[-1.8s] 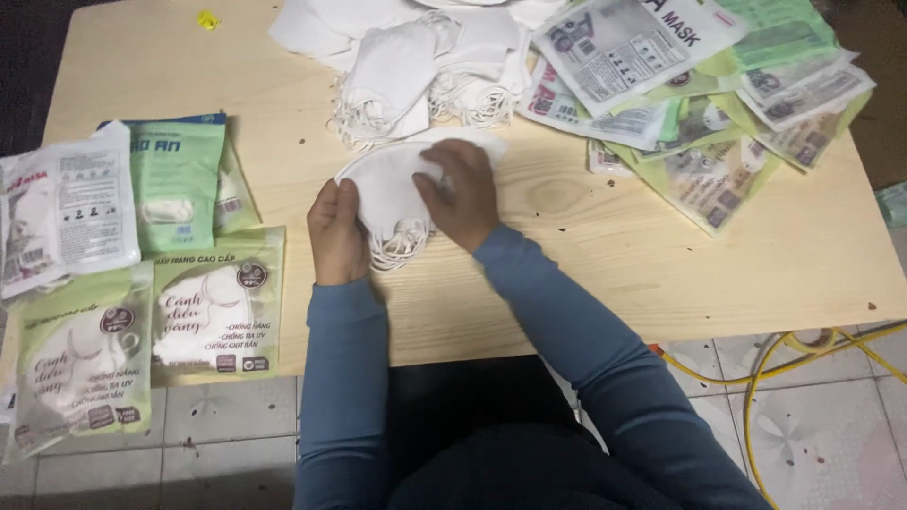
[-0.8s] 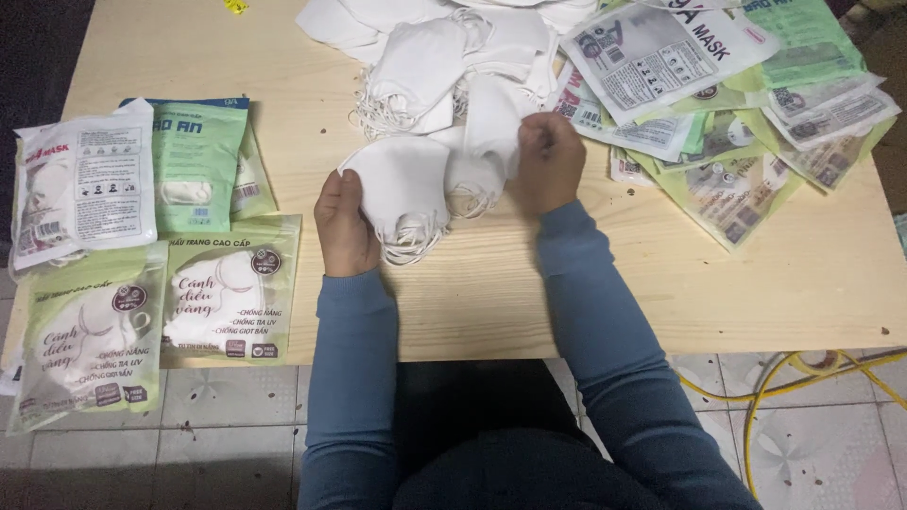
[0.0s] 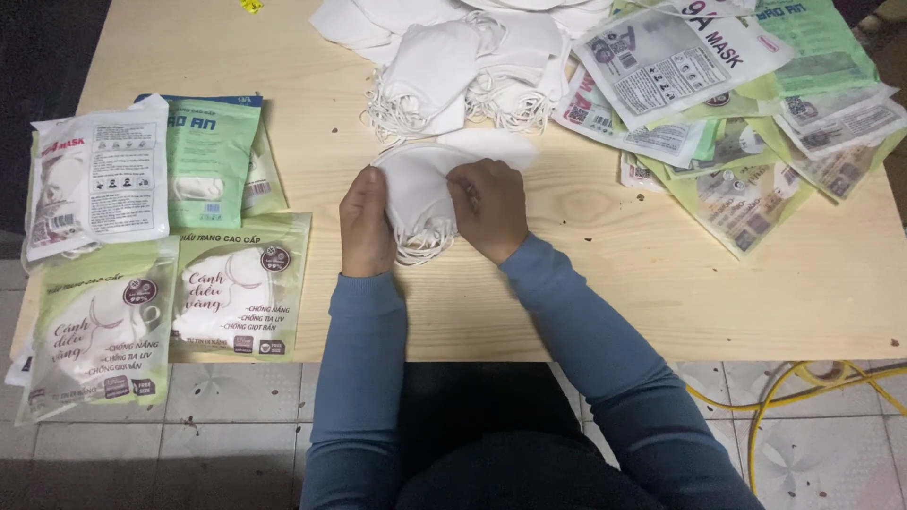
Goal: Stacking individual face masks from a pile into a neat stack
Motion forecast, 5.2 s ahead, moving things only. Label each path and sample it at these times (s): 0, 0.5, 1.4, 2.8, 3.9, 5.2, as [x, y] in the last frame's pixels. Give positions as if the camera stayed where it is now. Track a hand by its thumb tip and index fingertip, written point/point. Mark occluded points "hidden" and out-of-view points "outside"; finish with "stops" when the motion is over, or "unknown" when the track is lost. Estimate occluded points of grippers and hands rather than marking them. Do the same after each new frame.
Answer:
stack of white face masks: [418, 191] [430, 189] [410, 190] [397, 173] [416, 188] [389, 167]
white face mask: [496, 150] [487, 153] [448, 154] hidden hidden hidden
white face mask: hidden hidden hidden [480, 159] [420, 170] hidden
left hand: [375, 174]/[386, 162] [390, 174]/[391, 154] [373, 169]/[377, 155] [346, 163]/[355, 154] [377, 166]/[382, 154] [342, 168]/[350, 153]
right hand: [454, 182]/[451, 178] [487, 172]/[490, 151] [470, 165]/[471, 157] [509, 157]/[508, 157] [449, 188]/[448, 177] [493, 172]/[495, 175]

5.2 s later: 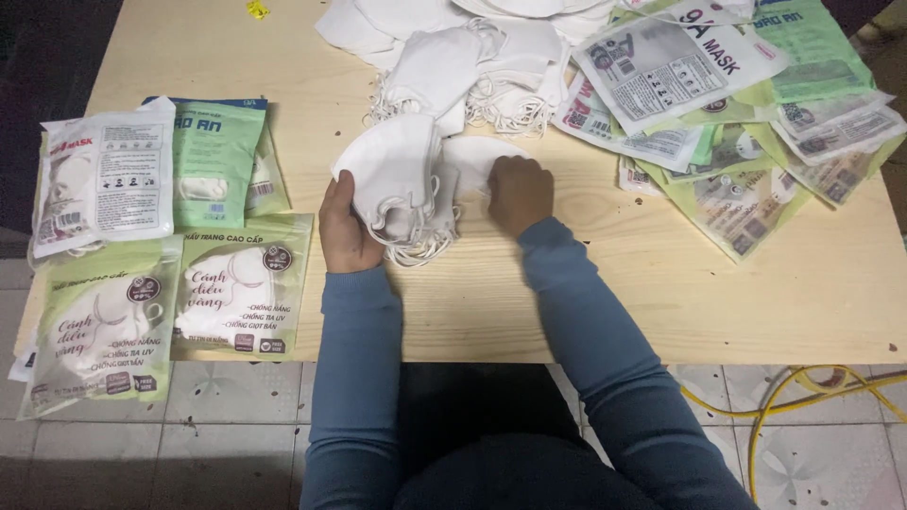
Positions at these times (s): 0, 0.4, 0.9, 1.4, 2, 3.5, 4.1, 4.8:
stack of white face masks: [391, 173] [401, 178] [418, 188] [323, 163] [349, 160] [428, 188] [421, 183] [414, 182]
small pile of white face masks: [442, 191] [442, 191] [442, 191] [407, 203] [483, 151] [498, 139] stops
white face mask: [479, 160] [477, 128] [422, 174] hidden hidden hidden hidden hidden
left hand: [345, 173]/[352, 158] [357, 169]/[360, 160] [369, 177]/[380, 167] [311, 182]/[322, 161] [319, 177]/[327, 157] [374, 169]/[388, 162] [376, 172]/[380, 161] [368, 174]/[370, 162]
right hand: [494, 178]/[496, 182] [508, 147]/[515, 140] [452, 191]/[452, 189] [423, 200]/[452, 154] [501, 157]/[520, 130] [479, 159]/[482, 148] [503, 149]/[537, 104] [516, 147]/[516, 143]

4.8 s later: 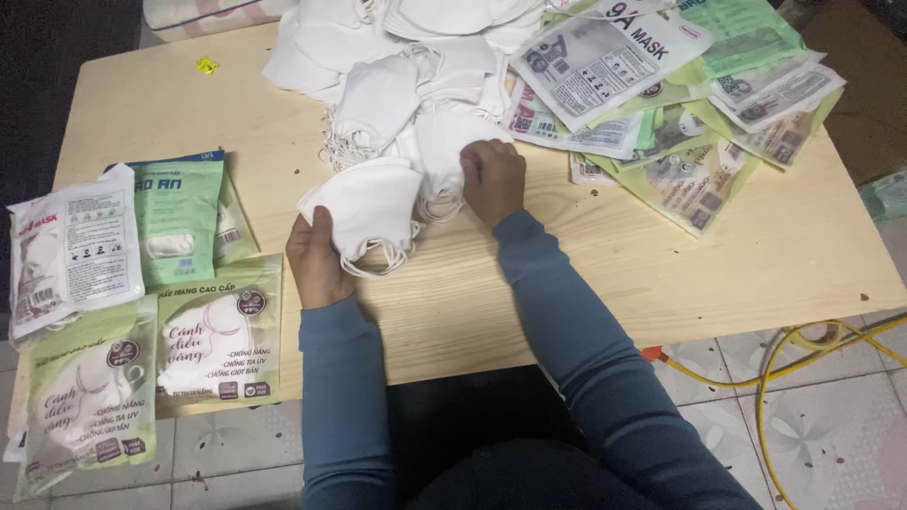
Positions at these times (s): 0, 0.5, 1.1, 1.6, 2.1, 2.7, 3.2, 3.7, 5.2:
stack of white face masks: [368, 207] [366, 215] [380, 216] [364, 209] [367, 215] [360, 220] [364, 255] [372, 239] [373, 228]
white face mask: [451, 146] [382, 198] [381, 205] hidden hidden hidden hidden hidden hidden
white face mask: hidden [446, 152] [446, 152] [442, 164] [387, 192] hidden hidden hidden hidden
left hand: [322, 207]/[323, 195] [327, 204]/[331, 195] [360, 210]/[355, 202] [329, 207]/[324, 197] [333, 207]/[330, 198] [327, 219]/[292, 200] [333, 218]/[333, 205] [299, 208]/[351, 200] [313, 206]/[353, 217]
right hand: [465, 158]/[464, 154] [401, 206]/[397, 201] [398, 220]/[394, 215] [457, 183]/[453, 171] [403, 211]/[399, 200] [387, 257]/[385, 191] [406, 245]/[390, 217] [395, 250]/[396, 226] [396, 255]/[395, 232]

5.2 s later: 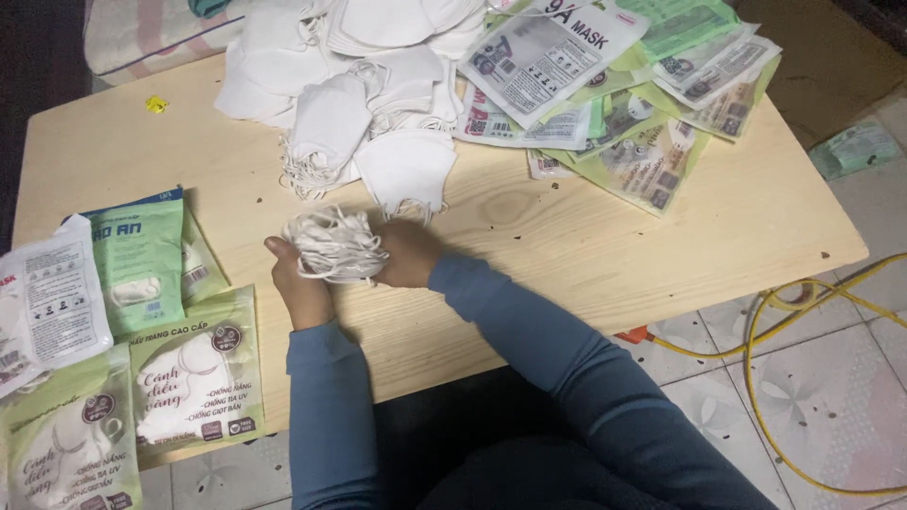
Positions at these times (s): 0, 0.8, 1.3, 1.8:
stack of white face masks: [336, 246] [340, 240] [353, 210] [332, 267]
left hand: [269, 233]/[315, 238] [308, 238]/[304, 223] [269, 229]/[268, 210] [268, 231]/[315, 237]
right hand: [362, 270]/[359, 248] [389, 190]/[375, 175] [371, 217]/[377, 193] [344, 297]/[334, 250]

